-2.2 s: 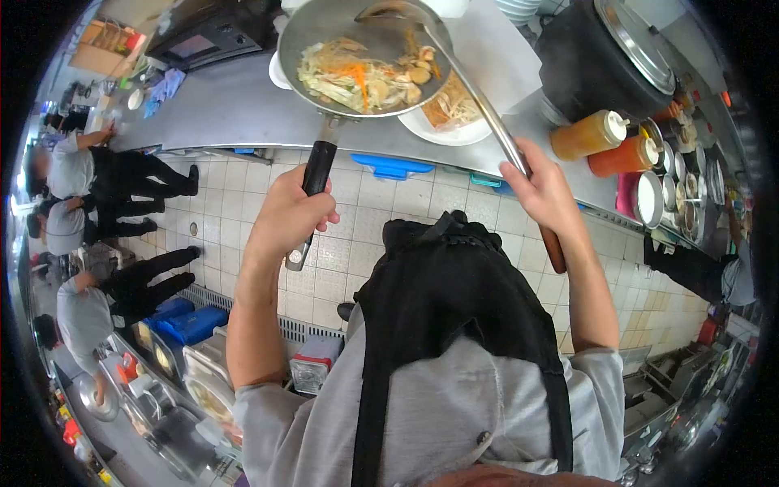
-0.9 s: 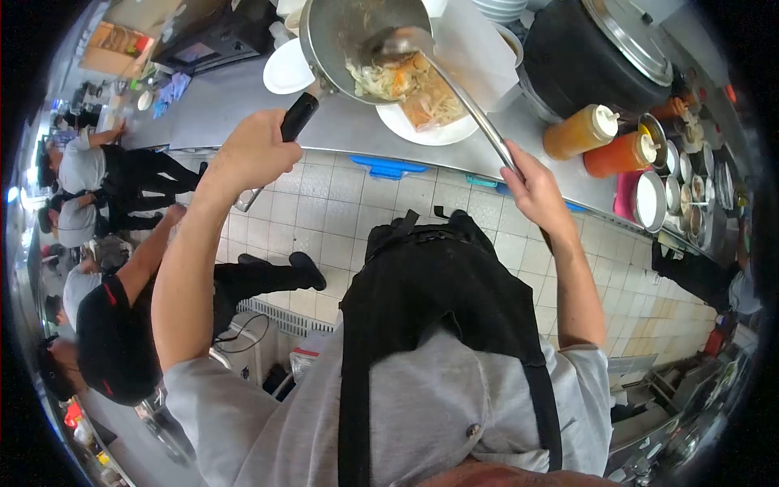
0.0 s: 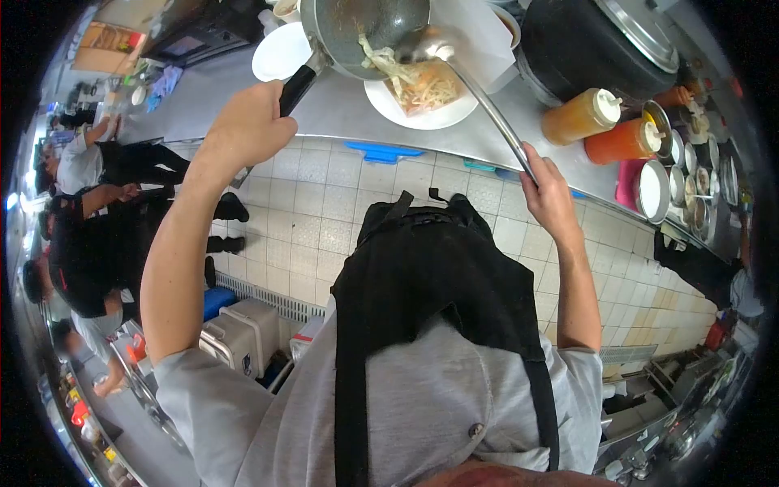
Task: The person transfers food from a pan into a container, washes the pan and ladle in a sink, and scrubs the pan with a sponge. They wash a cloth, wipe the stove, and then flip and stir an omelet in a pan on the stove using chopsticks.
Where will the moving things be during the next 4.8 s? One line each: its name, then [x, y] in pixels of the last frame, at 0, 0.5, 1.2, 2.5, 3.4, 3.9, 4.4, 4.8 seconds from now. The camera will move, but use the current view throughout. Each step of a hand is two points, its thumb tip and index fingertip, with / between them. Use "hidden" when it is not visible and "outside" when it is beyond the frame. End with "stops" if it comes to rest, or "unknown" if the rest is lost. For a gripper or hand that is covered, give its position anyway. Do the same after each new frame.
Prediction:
metal frying pan with black handle: [363, 27] [360, 25] [352, 16] [712, 180] [687, 296] [700, 319] [700, 316] [693, 362]
long steel ladle with wooden handle: [475, 93] [442, 87] [481, 95] [628, 347] [646, 399] [648, 404] [669, 395] [659, 419]
left hand: [279, 121]/[271, 113] [277, 120]/[268, 118] [271, 132]/[259, 124] [606, 296]/[618, 270] [679, 304]/[680, 303] [689, 341]/[690, 338] [697, 337]/[696, 334] [698, 363]/[698, 362]
right hand: [525, 177]/[525, 145] [499, 165]/[496, 133] [520, 185]/[525, 155] [583, 371]/[587, 360] [633, 398]/[633, 394] [635, 409]/[635, 407] [659, 400]/[659, 398] [659, 417]/[657, 416]

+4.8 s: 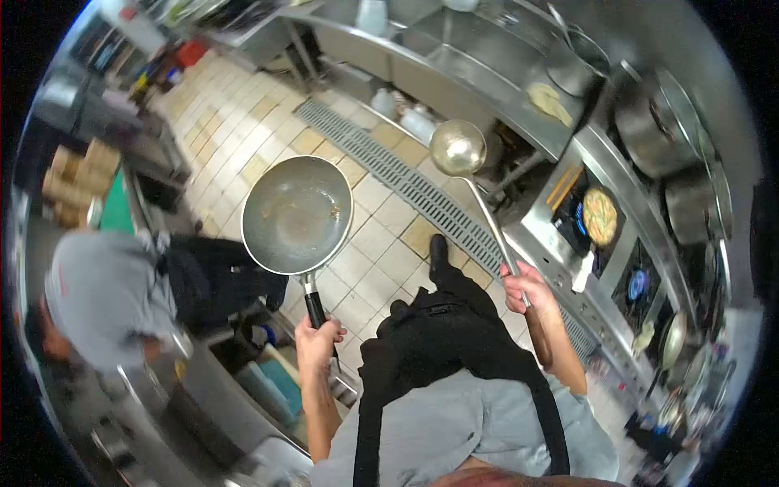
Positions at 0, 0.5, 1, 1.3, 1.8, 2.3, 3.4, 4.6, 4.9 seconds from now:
metal frying pan with black handle: [297, 215] [313, 101] [424, 18] [457, 45] [468, 77] stops
long steel ladle with wooden handle: [487, 217] [497, 96] [502, 78] [525, 87] [508, 78] [498, 60] [495, 31] outside [481, 5]
left hand: [334, 322]/[330, 320] [329, 155]/[326, 156] [388, 27]/[386, 29] [434, 43]/[431, 45] [428, 71]/[424, 74] [514, 16]/[516, 19] [502, 27]/[504, 32] [495, 17]/[498, 15] [486, 24]/[490, 25]
right hand: [511, 277]/[506, 271] [504, 130]/[501, 130] [490, 100]/[489, 102] [507, 113]/[508, 115] [500, 90]/[509, 90] [490, 65]/[499, 65] [495, 48]/[497, 51] [477, 0]/[474, 5] [475, 7]/[472, 10]

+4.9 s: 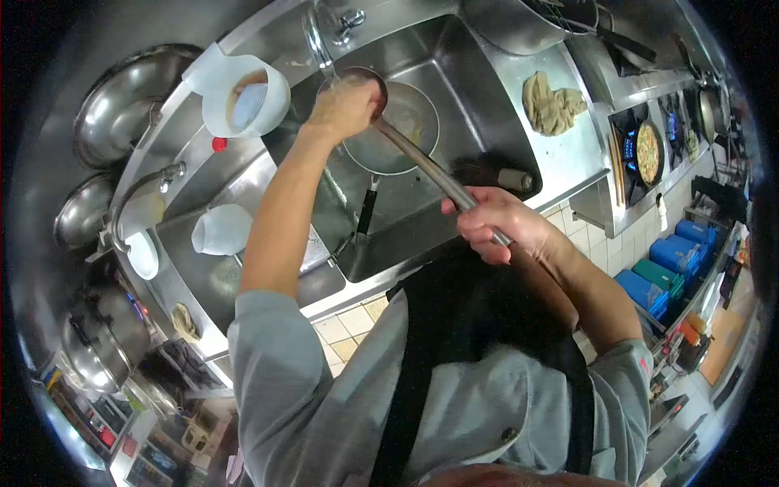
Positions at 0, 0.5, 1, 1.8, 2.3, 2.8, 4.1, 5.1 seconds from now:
long steel ladle with wooden handle: [416, 156] [437, 151] [454, 159] [443, 142] [457, 149] [575, 98] [538, 18] [538, 18]
brown scouring sponge: [246, 97] [246, 97] [246, 97] [246, 97] [246, 97] [246, 97] [246, 97] [262, 101]
left hand: [376, 101]/[378, 90] [357, 82]/[360, 68] [368, 84]/[364, 64] [329, 95]/[360, 79] [372, 82]/[363, 73] [355, 131]/[360, 118] [306, 151]/[300, 143] [241, 100]/[228, 89]
right hand: [466, 221]/[449, 212] [493, 244]/[481, 229] [509, 242]/[496, 230] [518, 234]/[514, 209] [514, 223]/[497, 222] [582, 214]/[582, 190] [483, 178]/[475, 170] [374, 133]/[372, 88]

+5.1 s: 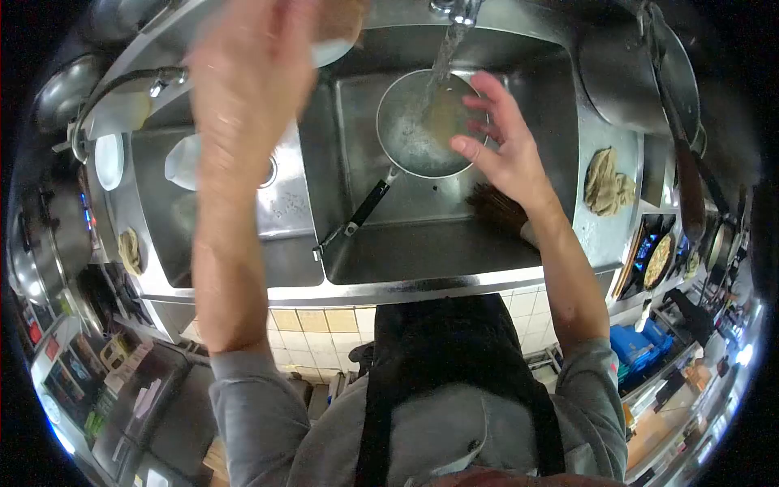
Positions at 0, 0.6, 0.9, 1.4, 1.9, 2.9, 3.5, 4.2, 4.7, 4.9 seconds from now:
metal frying pan with black handle: [431, 124] [434, 124] [431, 157] [433, 160] [426, 152] [416, 145] [423, 157] [422, 141] [429, 153] [404, 162]
brown scouring sponge: [341, 19] [434, 140] [457, 139] [453, 140] [449, 119] [442, 140] [417, 130] [513, 113] [413, 48] [410, 45]
left hand: outside [405, 204]/[387, 196] [391, 216]/[378, 233] [393, 216]/[381, 237] [389, 208]/[381, 231] [383, 206]/[373, 227] [397, 215]/[389, 242] [393, 242]/[387, 235] [384, 259]/[373, 249] [361, 290]/[347, 285]
right hand: [457, 137]/[476, 82] [452, 148]/[446, 138] [451, 152]/[446, 142] [443, 143]/[445, 142] [446, 131]/[451, 123] [437, 135]/[442, 133] [422, 139]/[418, 134] [519, 116]/[522, 107] [435, 68]/[444, 54] [427, 68]/[436, 53]

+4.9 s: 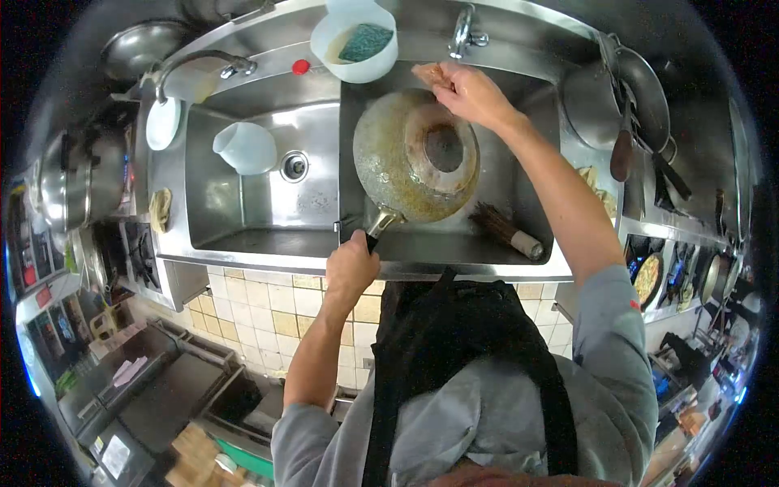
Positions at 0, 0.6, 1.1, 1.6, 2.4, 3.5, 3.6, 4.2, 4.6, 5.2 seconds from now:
metal frying pan with black handle: [416, 156] [434, 149] [427, 159] [426, 133] [432, 84] [436, 137] [442, 142] [462, 131] [460, 102] [473, 144]
brown scouring sponge: [430, 75] [382, 99] [452, 101] [354, 37] stops
left hand: [370, 254]/[359, 248] [370, 229]/[364, 220] [367, 251]/[359, 240] [434, 203]/[434, 213] [495, 81]/[484, 81] [450, 230]/[459, 226] [453, 233]/[461, 230] [451, 66]/[446, 69] [495, 106]/[491, 89] [485, 104]/[490, 106]
right hand: [437, 87]/[444, 79] [380, 110]/[381, 107] [439, 101]/[448, 101] [398, 23]/[395, 26] [496, 75]/[478, 69] [464, 183]/[449, 194] [470, 187]/[455, 197] [444, 81]/[438, 87] [495, 108]/[473, 116] [468, 190]/[462, 194]

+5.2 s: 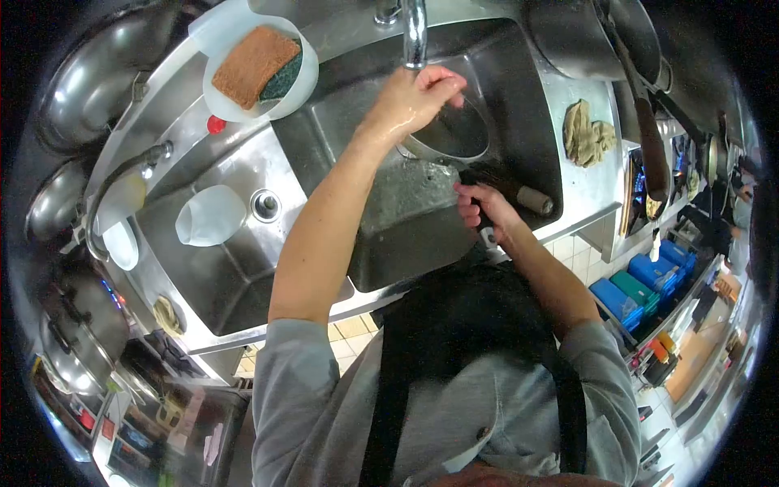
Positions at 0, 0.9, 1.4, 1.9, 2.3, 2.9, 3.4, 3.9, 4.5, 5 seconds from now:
metal frying pan with black handle: [448, 125] [498, 104] [448, 102] [426, 128] [432, 171] [429, 166] [393, 205] hidden hidden hidden
left hand: [454, 88]/[459, 85] [431, 80]/[413, 71] [447, 169]/[436, 142] [471, 195]/[491, 170] [428, 102]/[423, 105] [433, 107]/[419, 94] [411, 208]/[403, 184] unknown
right hand: [463, 186]/[458, 190] [529, 253]/[534, 243] [502, 241]/[506, 231] [488, 206]/[481, 212] [448, 80]/[436, 87] [431, 8]/[432, 1] outside/[403, 2] [477, 109]/[471, 129] [536, 183]/[523, 193] [520, 167]/[513, 177]

